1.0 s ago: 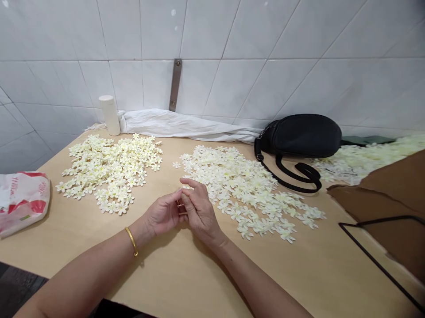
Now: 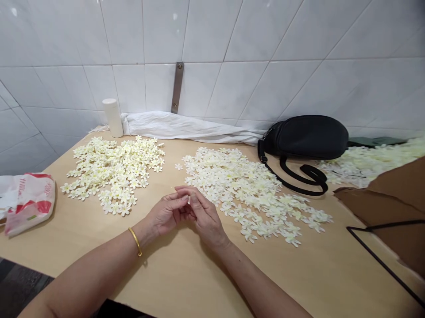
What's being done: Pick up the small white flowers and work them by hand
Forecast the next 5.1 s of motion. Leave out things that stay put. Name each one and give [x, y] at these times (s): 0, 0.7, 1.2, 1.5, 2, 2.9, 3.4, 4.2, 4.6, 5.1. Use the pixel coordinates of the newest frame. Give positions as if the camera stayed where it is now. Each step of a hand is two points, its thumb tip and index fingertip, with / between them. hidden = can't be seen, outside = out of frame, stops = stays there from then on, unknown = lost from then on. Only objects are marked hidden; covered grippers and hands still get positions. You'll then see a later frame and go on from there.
right hand: [192, 195]/[178, 194] [192, 194]/[178, 180] [185, 195]/[173, 191] [189, 196]/[179, 197] [190, 199]/[180, 187] [187, 197]/[175, 189] [185, 197]/[178, 180] [191, 194]/[192, 202] stops

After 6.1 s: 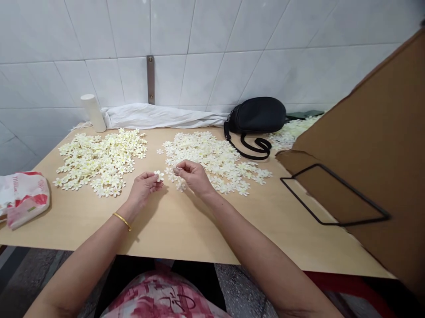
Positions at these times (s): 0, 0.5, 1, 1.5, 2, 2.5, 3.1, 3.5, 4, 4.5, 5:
left hand: [161, 177]/[156, 178] [163, 172]/[161, 173] [166, 173]/[164, 175] [167, 177]/[164, 176] [165, 177]/[161, 177] [166, 178]/[163, 178] [169, 179]/[166, 180] [167, 177]/[164, 179] [163, 174]/[161, 178] [163, 174]/[162, 177] [159, 173]/[157, 175]
right hand: [174, 171]/[178, 173] [184, 177]/[187, 176] [161, 169]/[164, 174] [165, 168]/[169, 178] [174, 163]/[176, 167] [177, 163]/[175, 166] [165, 172]/[171, 178] [168, 168]/[172, 177] [168, 174]/[164, 179] [170, 173]/[168, 178] [179, 169]/[175, 172]

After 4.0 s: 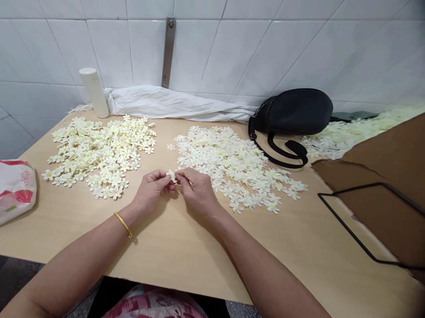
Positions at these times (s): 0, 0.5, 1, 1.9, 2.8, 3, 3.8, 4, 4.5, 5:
right hand: [180, 176]/[174, 182] [182, 175]/[179, 181] [193, 170]/[187, 173] [180, 182]/[173, 185] [178, 176]/[175, 184] [178, 177]/[175, 185] [181, 173]/[179, 179] [186, 169]/[185, 175] [181, 175]/[175, 176] [183, 183]/[175, 186]

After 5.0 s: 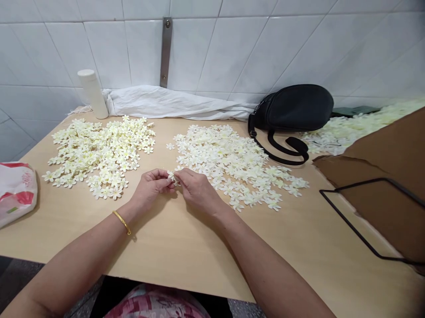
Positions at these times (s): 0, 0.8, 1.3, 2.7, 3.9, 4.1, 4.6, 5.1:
left hand: [175, 181]/[170, 179] [169, 173]/[165, 179] [171, 173]/[166, 180] [172, 180]/[169, 175] [172, 178]/[169, 181] [170, 176]/[166, 177] [173, 174]/[172, 179] [172, 178]/[169, 180]
right hand: [183, 182]/[175, 185] [176, 179]/[169, 180] [176, 178]/[170, 176] [176, 178]/[179, 184] unknown

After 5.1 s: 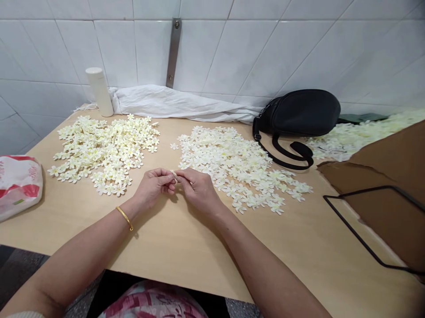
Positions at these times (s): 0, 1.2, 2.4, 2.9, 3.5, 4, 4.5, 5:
right hand: [179, 177]/[171, 183] [181, 174]/[175, 181] [180, 176]/[174, 180] [182, 174]/[179, 183] [182, 174]/[179, 183] [182, 179]/[175, 183] [180, 177]/[174, 180] [186, 182]/[177, 183]

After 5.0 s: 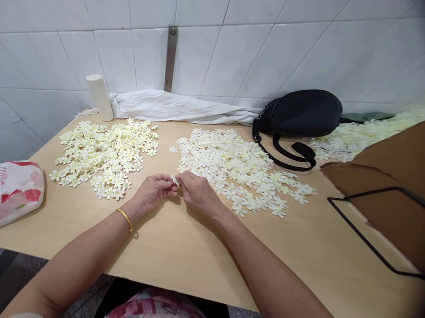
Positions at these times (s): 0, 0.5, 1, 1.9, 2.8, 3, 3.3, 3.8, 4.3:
left hand: [175, 184]/[173, 182] [173, 182]/[172, 181] [175, 182]/[174, 182] [174, 179]/[172, 182] [177, 180]/[173, 181] [175, 177]/[173, 183] [175, 176]/[172, 183] [177, 180]/[172, 183] [174, 181]/[171, 183]
right hand: [184, 185]/[176, 187] [180, 181]/[175, 186] [179, 178]/[173, 185] [181, 180]/[175, 181] [185, 183]/[177, 186] [186, 185]/[177, 186] [187, 182]/[179, 184] [183, 180]/[177, 185] [184, 178]/[179, 182]

